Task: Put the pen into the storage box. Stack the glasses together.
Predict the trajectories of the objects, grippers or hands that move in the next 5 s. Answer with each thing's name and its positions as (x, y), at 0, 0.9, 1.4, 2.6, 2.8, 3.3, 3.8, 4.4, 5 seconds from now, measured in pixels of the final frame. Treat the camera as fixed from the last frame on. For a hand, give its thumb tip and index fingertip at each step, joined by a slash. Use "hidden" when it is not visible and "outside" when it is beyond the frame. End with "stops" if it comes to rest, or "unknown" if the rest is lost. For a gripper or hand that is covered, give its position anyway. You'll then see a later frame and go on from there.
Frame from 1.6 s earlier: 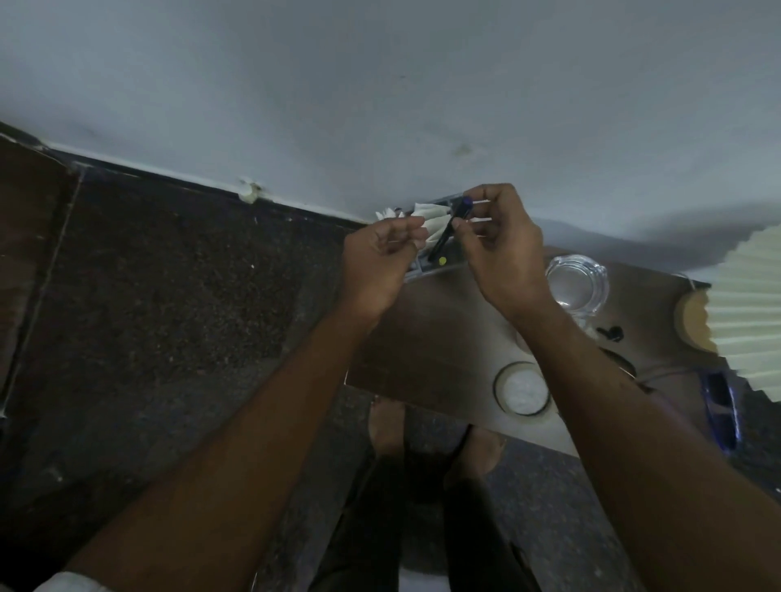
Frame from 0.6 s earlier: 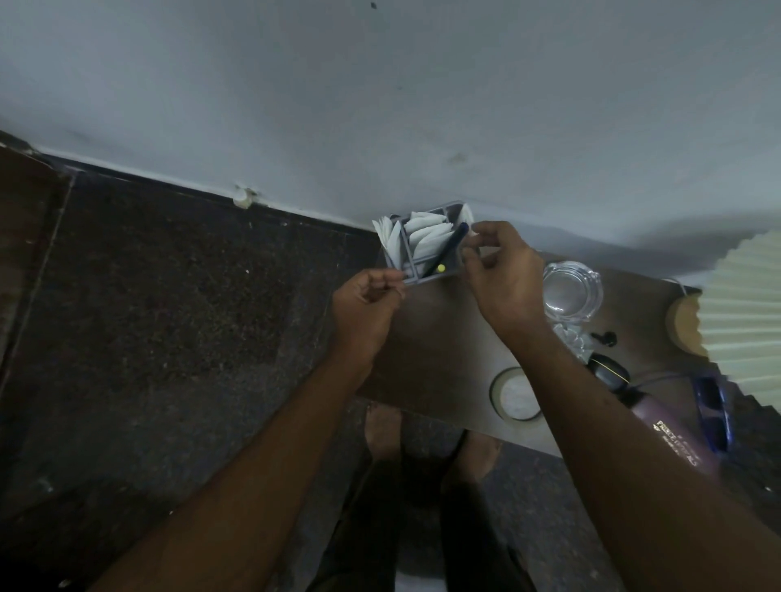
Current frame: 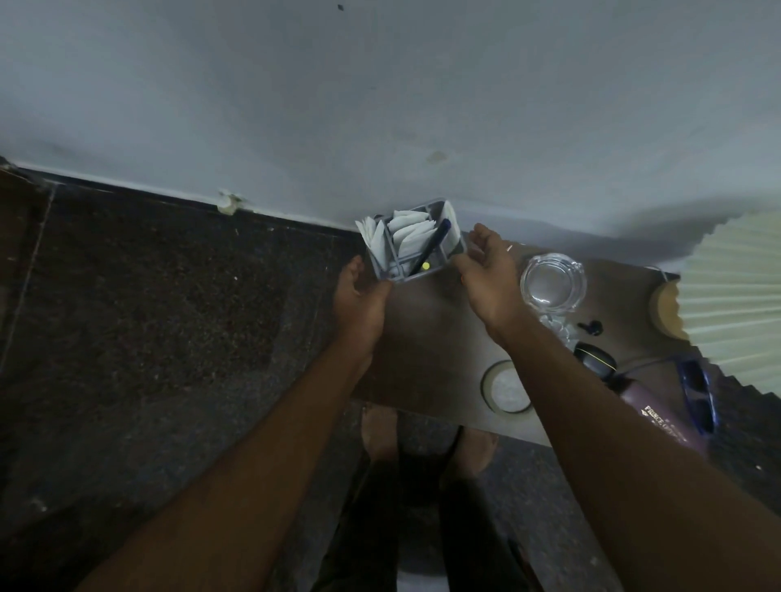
clear drinking glass: (558, 330) (558, 330) (558, 330) (558, 330) (558, 330) (557, 339) (566, 354) (599, 315) (605, 283)
left hand: (389, 282)/(365, 259) (368, 274)/(376, 248) (372, 272)/(381, 247) (517, 323)/(523, 316) (530, 323)/(534, 327) (549, 308)/(557, 326) (556, 325)/(565, 327) (591, 310)/(601, 273) (584, 315)/(589, 260)
right hand: (453, 256)/(474, 230) (453, 283)/(451, 274) (453, 287)/(453, 275) (571, 300)/(582, 277) (595, 314)/(596, 302) (575, 313)/(551, 323) (581, 314)/(554, 325) (588, 328)/(609, 285) (576, 305)/(617, 269)

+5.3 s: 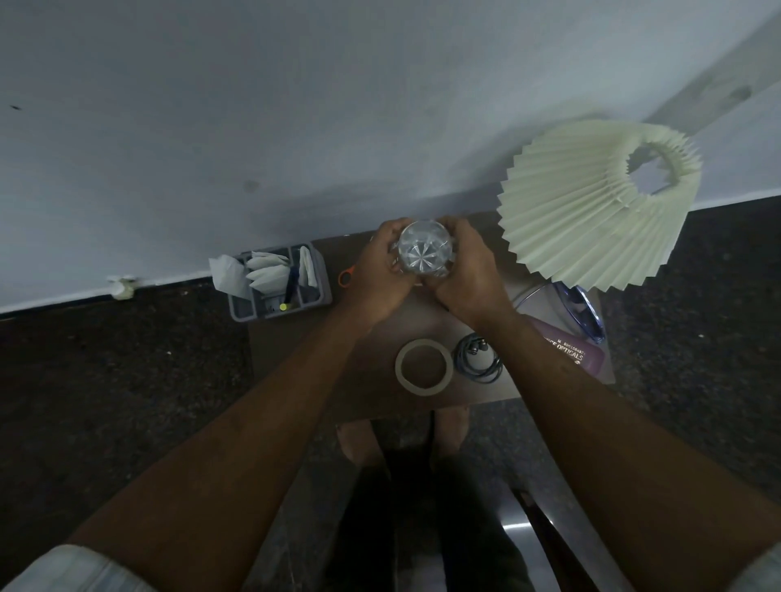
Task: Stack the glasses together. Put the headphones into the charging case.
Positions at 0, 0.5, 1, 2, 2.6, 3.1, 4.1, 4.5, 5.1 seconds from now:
black earbud charging case: hidden hidden hidden hidden (472, 311) (477, 311) (468, 310) (444, 318) (415, 331)
left hand: (420, 277)/(412, 231) (416, 277)/(408, 229) (399, 261)/(397, 231) (400, 273)/(407, 263) (425, 336)/(430, 324) (468, 334)/(470, 319) (478, 319)/(473, 304) (447, 327)/(440, 310) (413, 346)/(408, 322)
right hand: (410, 279)/(435, 229) (409, 274)/(434, 228) (412, 278)/(440, 229) (432, 275)/(429, 264) (480, 330)/(479, 309) (501, 333)/(501, 308) (484, 325)/(483, 299) (448, 341)/(450, 307) (425, 325)/(426, 324)

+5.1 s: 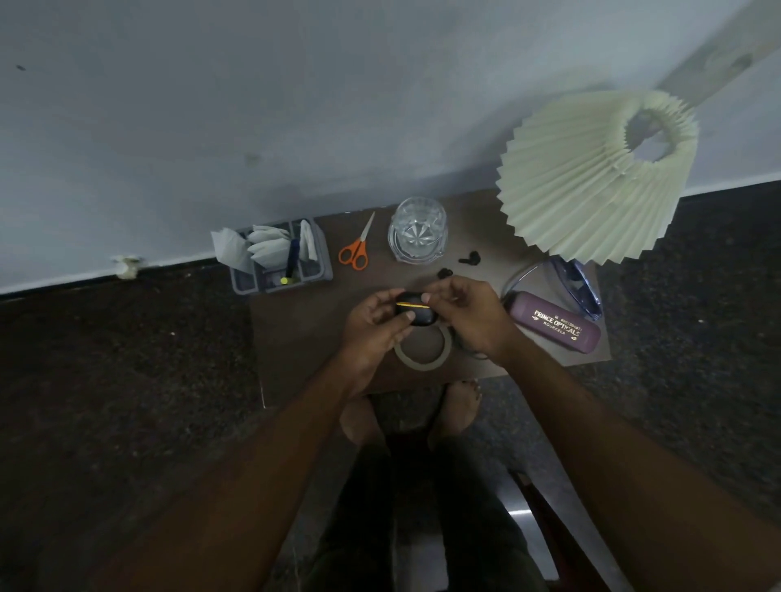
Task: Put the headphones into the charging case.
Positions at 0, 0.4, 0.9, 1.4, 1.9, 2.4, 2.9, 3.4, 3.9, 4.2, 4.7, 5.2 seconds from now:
black earbud charging case: (415, 309) (418, 310) (424, 317) (418, 316) (419, 309) (417, 303) (415, 303) (414, 303) (417, 299) (419, 299) (422, 299) (426, 297)
black earbud: (444, 272) (444, 272) (444, 272) (442, 274) (437, 272) (424, 286) (423, 294) (417, 298) (433, 293) (434, 288) (436, 290) (442, 291)
left hand: (412, 318)/(406, 297) (415, 330)/(409, 293) (417, 342)/(406, 308) (411, 341)/(399, 307) (412, 333)/(403, 297) (419, 324)/(405, 291) (421, 324)/(407, 290) (421, 321)/(406, 288) (420, 321)/(403, 288) (423, 321)/(407, 288) (427, 321)/(411, 289) (430, 318)/(411, 288)
right hand: (424, 298)/(425, 298) (427, 285)/(428, 297) (459, 289)/(457, 290) (441, 279)/(445, 271) (436, 283)/(433, 270) (428, 298)/(423, 282) (417, 303)/(418, 289) (419, 306)/(415, 291) (432, 300)/(434, 292) (436, 294)/(440, 291) stops

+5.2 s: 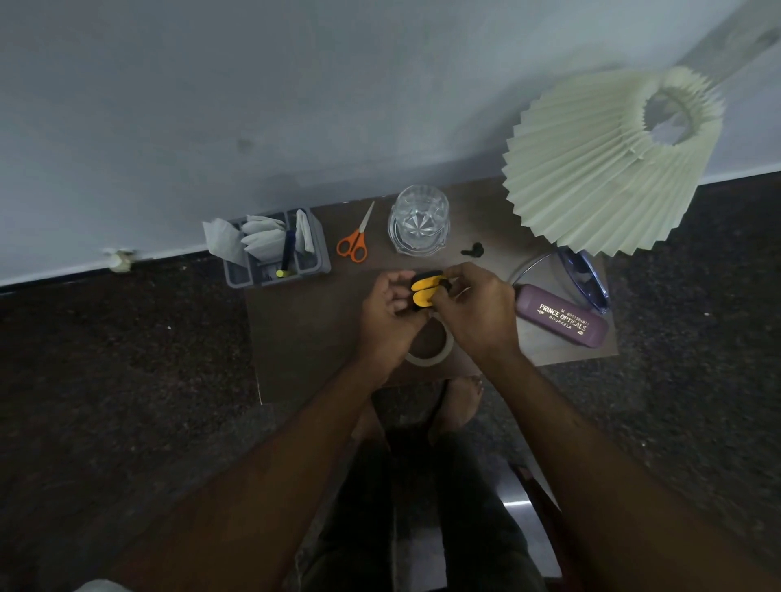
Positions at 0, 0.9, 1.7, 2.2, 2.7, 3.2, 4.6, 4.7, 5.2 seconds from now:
black earbud charging case: (427, 290) (424, 292) (436, 299) (437, 291) (434, 287) (435, 290) (454, 294) (454, 295) (476, 266)
black earbud: (475, 250) (475, 250) (474, 248) (473, 242) (445, 282) (441, 292) hidden hidden hidden
left hand: (432, 313)/(412, 281) (425, 316)/(411, 281) (431, 324)/(420, 288) (433, 314)/(422, 277) (438, 306)/(429, 272) (439, 310)/(433, 276) (447, 304)/(442, 280) (448, 304)/(439, 282) (468, 276)/(461, 268)
right hand: (442, 289)/(444, 280) (433, 300)/(441, 288) (472, 243)/(483, 257) (471, 246)/(474, 247) (444, 292)/(450, 282) (441, 297)/(450, 288) (469, 283)/(466, 285) (471, 287)/(467, 282) (491, 271)/(486, 264)

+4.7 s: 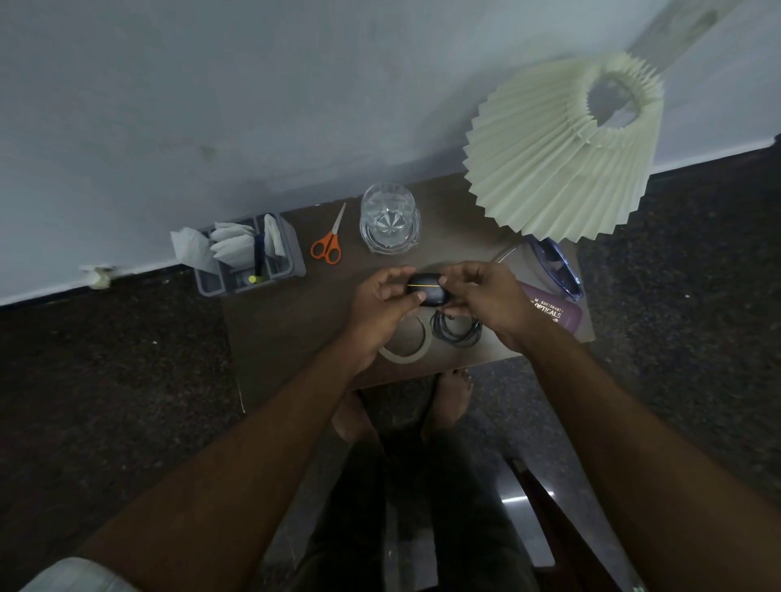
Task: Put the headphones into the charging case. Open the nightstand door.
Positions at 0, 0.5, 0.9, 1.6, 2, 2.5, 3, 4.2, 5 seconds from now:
black earbud charging case: (427, 289) (449, 260) (455, 247) (457, 218) stops
brown nightstand door: hidden hidden hidden hidden hidden hidden hidden (354, 440) (369, 532)
brown nightstand door: hidden hidden hidden hidden hidden hidden hidden (500, 392) (520, 460)
left hand: (420, 298)/(411, 278) (440, 270)/(434, 262) (444, 263)/(438, 251) (453, 244)/(439, 222) (439, 268)/(431, 247) (412, 348)/(416, 337) (395, 413)/(399, 404) (394, 376)/(399, 375) (410, 460)/(385, 442)
right hand: (442, 281)/(438, 276) (463, 264)/(457, 258) (472, 246)/(472, 243) (470, 231)/(471, 242) (469, 256)/(468, 237) (464, 316)/(455, 308) (475, 406)/(469, 403) (435, 369)/(433, 379) (453, 458)/(478, 416)

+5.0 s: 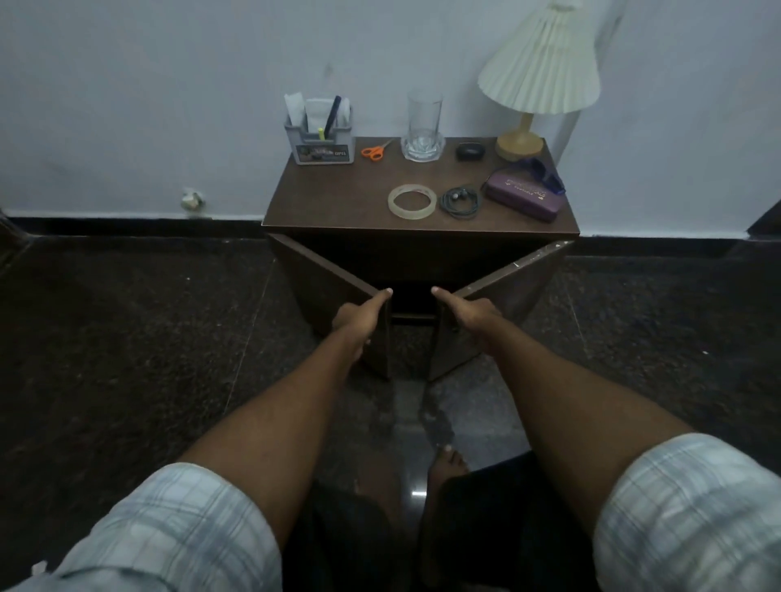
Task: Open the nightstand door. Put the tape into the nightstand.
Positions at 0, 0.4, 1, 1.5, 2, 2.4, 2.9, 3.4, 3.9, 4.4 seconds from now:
brown nightstand door: (330, 299) (323, 304) (294, 315) (288, 314) (288, 313) (282, 312) (278, 314) (270, 295) stops
brown nightstand door: (500, 299) (511, 302) (543, 314) (551, 313) (554, 313) (556, 305) (562, 301) stops
left hand: (389, 288)/(366, 311) (371, 311)/(352, 318) (287, 355)/(268, 359) (266, 370)/(258, 351) (274, 373)/(260, 331) (274, 384)/(253, 346) (273, 388)/(240, 355) (292, 378)/(262, 356) (331, 329)/(318, 317) (378, 224)/(368, 209)
right hand: (432, 284)/(465, 310) (457, 330)/(471, 331) (537, 367)/(544, 362) (566, 363)/(582, 339) (575, 379)/(580, 347) (553, 372)/(557, 341) (522, 362)/(522, 323) (516, 370)/(521, 326) (471, 325)/(480, 290) (412, 224)/(433, 203)

